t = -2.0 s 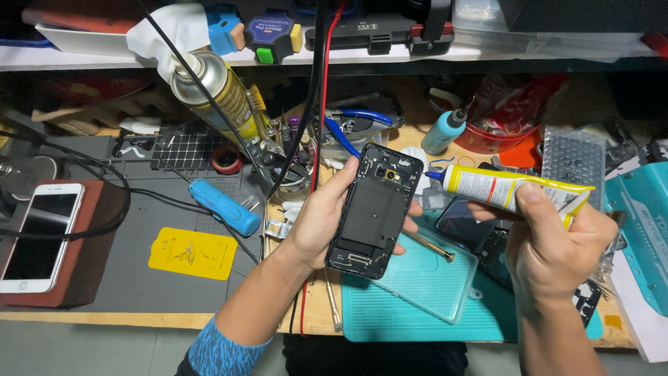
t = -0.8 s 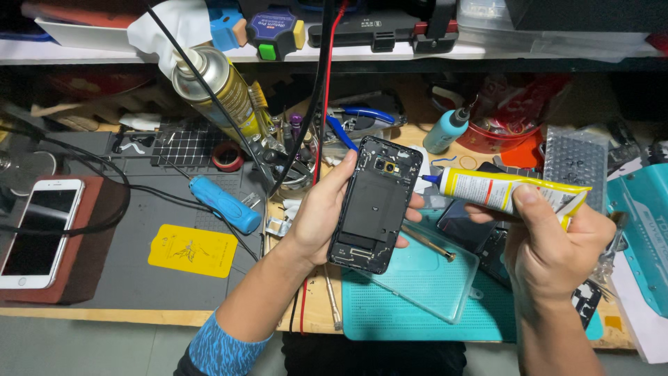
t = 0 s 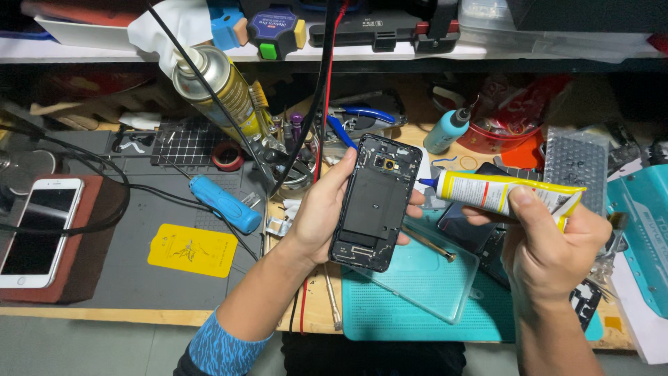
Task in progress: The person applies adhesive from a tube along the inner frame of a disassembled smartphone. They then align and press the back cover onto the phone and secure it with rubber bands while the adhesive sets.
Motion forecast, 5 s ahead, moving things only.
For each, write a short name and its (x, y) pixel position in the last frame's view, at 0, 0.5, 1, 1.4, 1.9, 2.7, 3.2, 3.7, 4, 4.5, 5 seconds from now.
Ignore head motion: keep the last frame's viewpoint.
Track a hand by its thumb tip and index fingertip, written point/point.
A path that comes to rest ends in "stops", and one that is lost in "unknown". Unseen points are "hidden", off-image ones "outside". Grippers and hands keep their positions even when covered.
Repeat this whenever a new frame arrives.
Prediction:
opened black smartphone body: (376, 203) (375, 201) (375, 200) (374, 198) (374, 198) (372, 196) (369, 194) (369, 193) stops
yellow and white adhesive tube: (499, 195) (496, 198) (494, 199) (492, 199) (490, 201) (487, 205) (484, 207) (482, 208) (483, 209) (480, 211) (477, 213)
left hand: (348, 148)/(410, 169) (348, 147)/(410, 166) (346, 146)/(408, 166) (345, 145)/(406, 162) (343, 143)/(406, 159) (343, 142)/(401, 151) (339, 141)/(399, 149) (336, 140)/(399, 147) (335, 140)/(397, 147) stops
right hand: (523, 189)/(505, 183) (521, 190)/(501, 189) (519, 192)/(500, 189) (515, 193)/(500, 189) (514, 194)/(498, 190) (510, 198)/(495, 193) (507, 201)/(490, 200) (505, 203)/(488, 203) (505, 205)/(489, 204) (501, 206)/(486, 206) (498, 208)/(484, 206)

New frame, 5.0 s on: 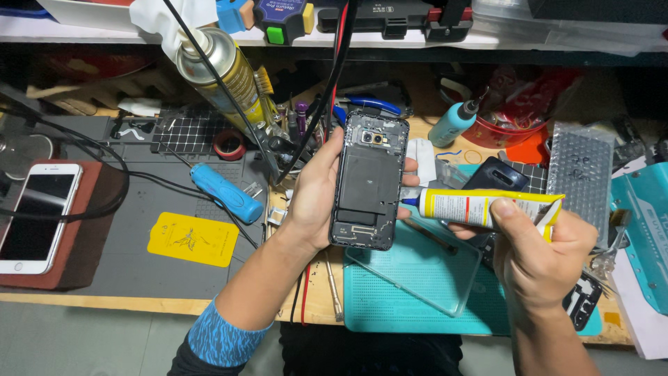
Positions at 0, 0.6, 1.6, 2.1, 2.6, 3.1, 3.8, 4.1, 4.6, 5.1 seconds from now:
opened black smartphone body: (369, 182) (368, 179) (366, 174) (365, 174) (364, 171) (362, 168) stops
yellow and white adhesive tube: (481, 207) (480, 210) (477, 212) (477, 214) (476, 216) (474, 219) (474, 221) stops
left hand: (336, 129)/(399, 139) (334, 127)/(399, 138) (331, 123)/(395, 131) (329, 122)/(394, 132) (328, 120)/(392, 129) (324, 120)/(388, 126) (321, 118)/(385, 123) stops
right hand: (503, 202)/(488, 200) (502, 206)/(487, 202) (498, 208)/(484, 204) (498, 210)/(482, 206) (497, 213)/(481, 205) (493, 214)/(478, 208) (495, 216)/(478, 210) (495, 216)/(479, 212) (493, 219)/(477, 215) (495, 220)/(479, 217)

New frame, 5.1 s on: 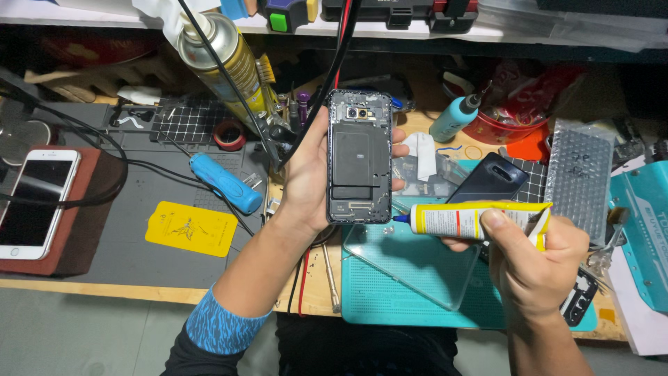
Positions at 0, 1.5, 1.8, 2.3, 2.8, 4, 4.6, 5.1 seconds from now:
opened black smartphone body: (360, 158) (385, 145) (389, 146) (362, 158) (370, 163) (402, 173) (388, 168) (372, 169)
yellow and white adhesive tube: (472, 220) (536, 182) (517, 187) (452, 167) (490, 196) stops
brass precision screwdriver: (428, 230) (428, 230) (428, 230) (428, 230) (413, 221) (529, 159) (571, 137) (453, 177)
glossy dark blue phone back cover: (483, 189) (483, 189) (483, 189) (483, 189) (483, 189) (477, 195) (508, 194) (410, 231)
left hand: (320, 108)/(385, 113) (345, 99)/(412, 112) (355, 98)/(422, 114) (328, 115)/(388, 129) (337, 120)/(396, 134) (377, 126)/(429, 148) (360, 121)/(416, 136) (336, 121)/(402, 135)
right hand: (494, 215)/(478, 213) (546, 186)/(550, 173) (501, 186)/(512, 170) (443, 163)/(449, 149) (413, 228)/(423, 217) (501, 168)/(526, 162) (543, 152)/(549, 148) (428, 184)/(434, 180)

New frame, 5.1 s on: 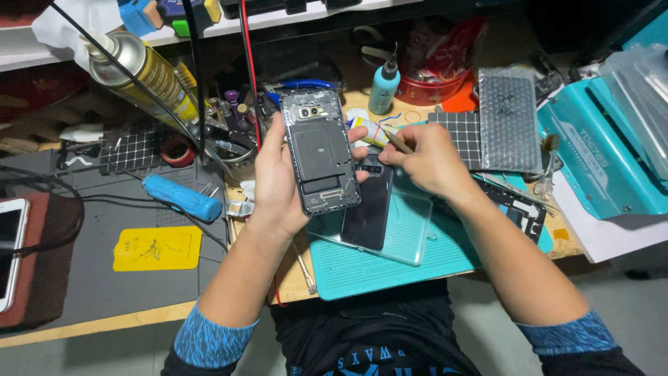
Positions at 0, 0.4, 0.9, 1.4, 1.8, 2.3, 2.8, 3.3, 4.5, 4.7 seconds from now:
opened black smartphone body: (320, 151) (348, 145) (366, 140) (353, 143) (354, 141) (343, 136) (336, 137) stops
brass precision screwdriver: (398, 142) (480, 121) (492, 121) (475, 98) (478, 101) (445, 112) (392, 124) (384, 127) (388, 134) (388, 124)
left hand: (274, 113)/(340, 113) (309, 104)/(368, 113) (333, 102)/(387, 108) (321, 106)/(376, 113) (321, 104)/(377, 112) (301, 99)/(367, 99) (293, 102)/(353, 99) (295, 101)/(354, 99) (288, 105)/(357, 105) (282, 108)/(350, 103)
right hand: (383, 156)/(389, 152) (476, 111)/(466, 93) (478, 122)/(470, 98) (454, 116)/(463, 102) (457, 118)/(466, 105) (428, 125)/(455, 94) (385, 140)/(417, 76) (378, 141)/(399, 86) (374, 147)/(400, 88) (387, 132)/(410, 71)

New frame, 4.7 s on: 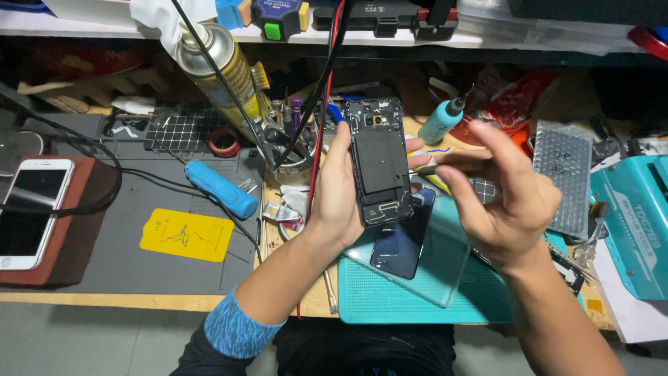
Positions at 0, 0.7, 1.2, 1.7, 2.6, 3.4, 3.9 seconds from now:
opened black smartphone body: (379, 161) (372, 153) (370, 152) (366, 149) (367, 157) (351, 161) (368, 169)
brass precision screwdriver: (454, 166) (445, 149) (444, 149) (439, 146) (496, 175) (492, 194) hidden
glossy dark blue phone back cover: (403, 233) (403, 233) (403, 233) (403, 233) (403, 233) (402, 217) (442, 186)
left hand: (338, 122)/(404, 131) (328, 120)/(393, 120) (327, 121)/(389, 123) (326, 122)/(384, 120) (331, 124)/(390, 133) (324, 128)/(371, 132) (326, 131)/(390, 136)
right hand: (442, 170)/(486, 119) (445, 142)/(479, 92) (440, 142)/(464, 96) (436, 152)/(454, 107) (488, 191)/(502, 165) (363, 222)/(418, 181) (417, 182)/(469, 138)

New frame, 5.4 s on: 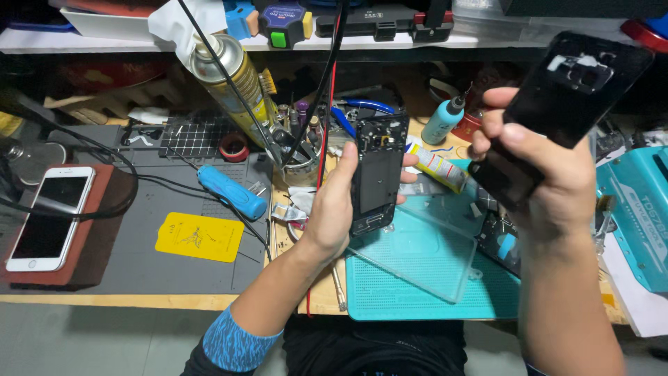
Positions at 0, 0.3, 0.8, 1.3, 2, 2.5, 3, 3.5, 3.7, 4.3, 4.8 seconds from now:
opened black smartphone body: (378, 175) (362, 171) (343, 166) (364, 172) (370, 171) (377, 160) (381, 158) (382, 168) (383, 170) stops
glossy dark blue phone back cover: (558, 117) (561, 131) (556, 145) (537, 156) (515, 162) (485, 150) (428, 169) (391, 165) (388, 168) (384, 171) (384, 174)
left hand: (345, 145)/(407, 159) (319, 132)/(395, 144) (299, 129)/(371, 130) (318, 128)/(395, 136) (325, 128)/(403, 137) (339, 125)/(402, 126) (349, 136)/(396, 134) (379, 157)/(396, 128) (380, 160)/(394, 130) (382, 161)/(393, 129) (385, 164)/(393, 129)
right hand: (502, 131)/(497, 98) (520, 154)/(505, 109) (539, 147)/(499, 120) (589, 129)/(491, 141) (589, 140)/(471, 150) (524, 138)/(466, 125) (423, 177)/(437, 126) (385, 191)/(399, 131) (383, 194)/(397, 134) stops

